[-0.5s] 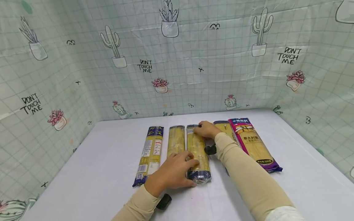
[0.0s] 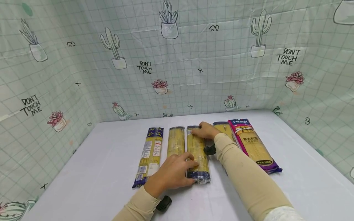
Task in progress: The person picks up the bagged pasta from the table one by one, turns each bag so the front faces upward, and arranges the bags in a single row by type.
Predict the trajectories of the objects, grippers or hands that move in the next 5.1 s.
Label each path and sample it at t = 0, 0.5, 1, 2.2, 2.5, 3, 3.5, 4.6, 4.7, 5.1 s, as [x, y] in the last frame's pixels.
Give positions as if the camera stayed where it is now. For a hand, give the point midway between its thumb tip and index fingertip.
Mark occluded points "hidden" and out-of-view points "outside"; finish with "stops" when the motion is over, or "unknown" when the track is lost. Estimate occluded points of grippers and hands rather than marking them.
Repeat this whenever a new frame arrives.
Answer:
clear spaghetti bag with navy ends: [197, 154] [197, 154] [197, 154] [198, 149] [198, 146] [198, 143] [200, 142] [195, 148] stops
left hand: [199, 172] [198, 172] [198, 171] [192, 163] [191, 155] [187, 148] [189, 152] stops
right hand: [197, 128] [197, 127] [198, 127] [204, 126] [205, 122] [206, 117] [212, 114] [208, 117] stops

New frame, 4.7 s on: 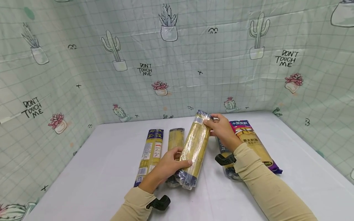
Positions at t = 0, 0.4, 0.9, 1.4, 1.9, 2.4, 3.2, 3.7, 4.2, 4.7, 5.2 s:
clear spaghetti bag with navy ends: [195, 149] [195, 148] [192, 146] [197, 147] [198, 147] [199, 147] [200, 146] [202, 143] [201, 144] stops
left hand: [191, 155] [191, 154] [191, 153] [196, 155] [199, 155] [200, 154] [195, 150] [196, 153] stops
right hand: [208, 117] [208, 116] [203, 121] [199, 122] [203, 123] [205, 122] [206, 120] [207, 117] [206, 118] [206, 118] [207, 115]

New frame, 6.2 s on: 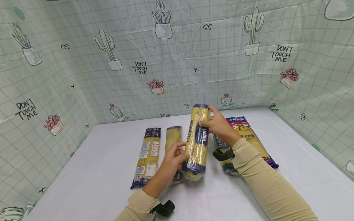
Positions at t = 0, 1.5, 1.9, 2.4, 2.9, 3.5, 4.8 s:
clear spaghetti bag with navy ends: [197, 141] [201, 137] [200, 140] [201, 143] [202, 147] [202, 151] [203, 151]
left hand: [190, 148] [197, 145] [197, 147] [200, 149] [201, 151] [201, 152] [197, 151]
right hand: [205, 114] [207, 112] [204, 117] [206, 120] [205, 123] stops

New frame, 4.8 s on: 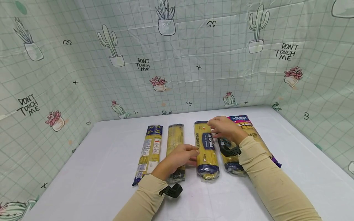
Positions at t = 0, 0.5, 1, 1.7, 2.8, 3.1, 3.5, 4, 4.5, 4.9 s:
left hand: [200, 149] [192, 145] [181, 148] [168, 155] [168, 162] [170, 160] [174, 160] stops
right hand: [209, 124] [206, 123] [198, 126] [187, 124] [183, 125] [182, 123] [180, 124] stops

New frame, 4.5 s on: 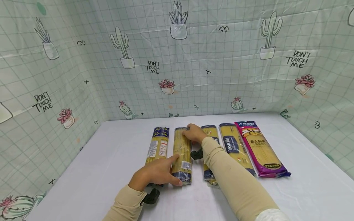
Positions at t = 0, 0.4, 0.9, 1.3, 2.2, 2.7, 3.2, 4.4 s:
clear spaghetti bag with navy ends: [182, 156] [182, 156] [182, 155] [182, 155] [183, 154] [184, 149] [187, 147] [189, 144]
left hand: [183, 167] [181, 165] [181, 166] [181, 168] [181, 161] [183, 162] [185, 162] [181, 146]
right hand: [186, 128] [186, 129] [186, 130] [186, 131] [188, 129] [192, 125] [197, 122] [204, 121]

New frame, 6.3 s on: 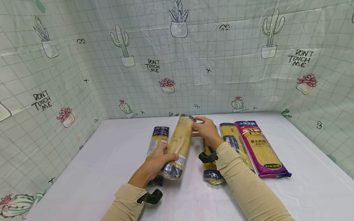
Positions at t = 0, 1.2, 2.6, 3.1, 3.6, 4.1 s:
clear spaghetti bag with navy ends: [179, 146] [174, 140] [182, 140] [184, 136] stops
left hand: [179, 152] [174, 147] [183, 145] [179, 141] [181, 150] [182, 150]
right hand: [195, 120] [182, 126] [185, 125] [188, 122] [189, 121] [191, 122]

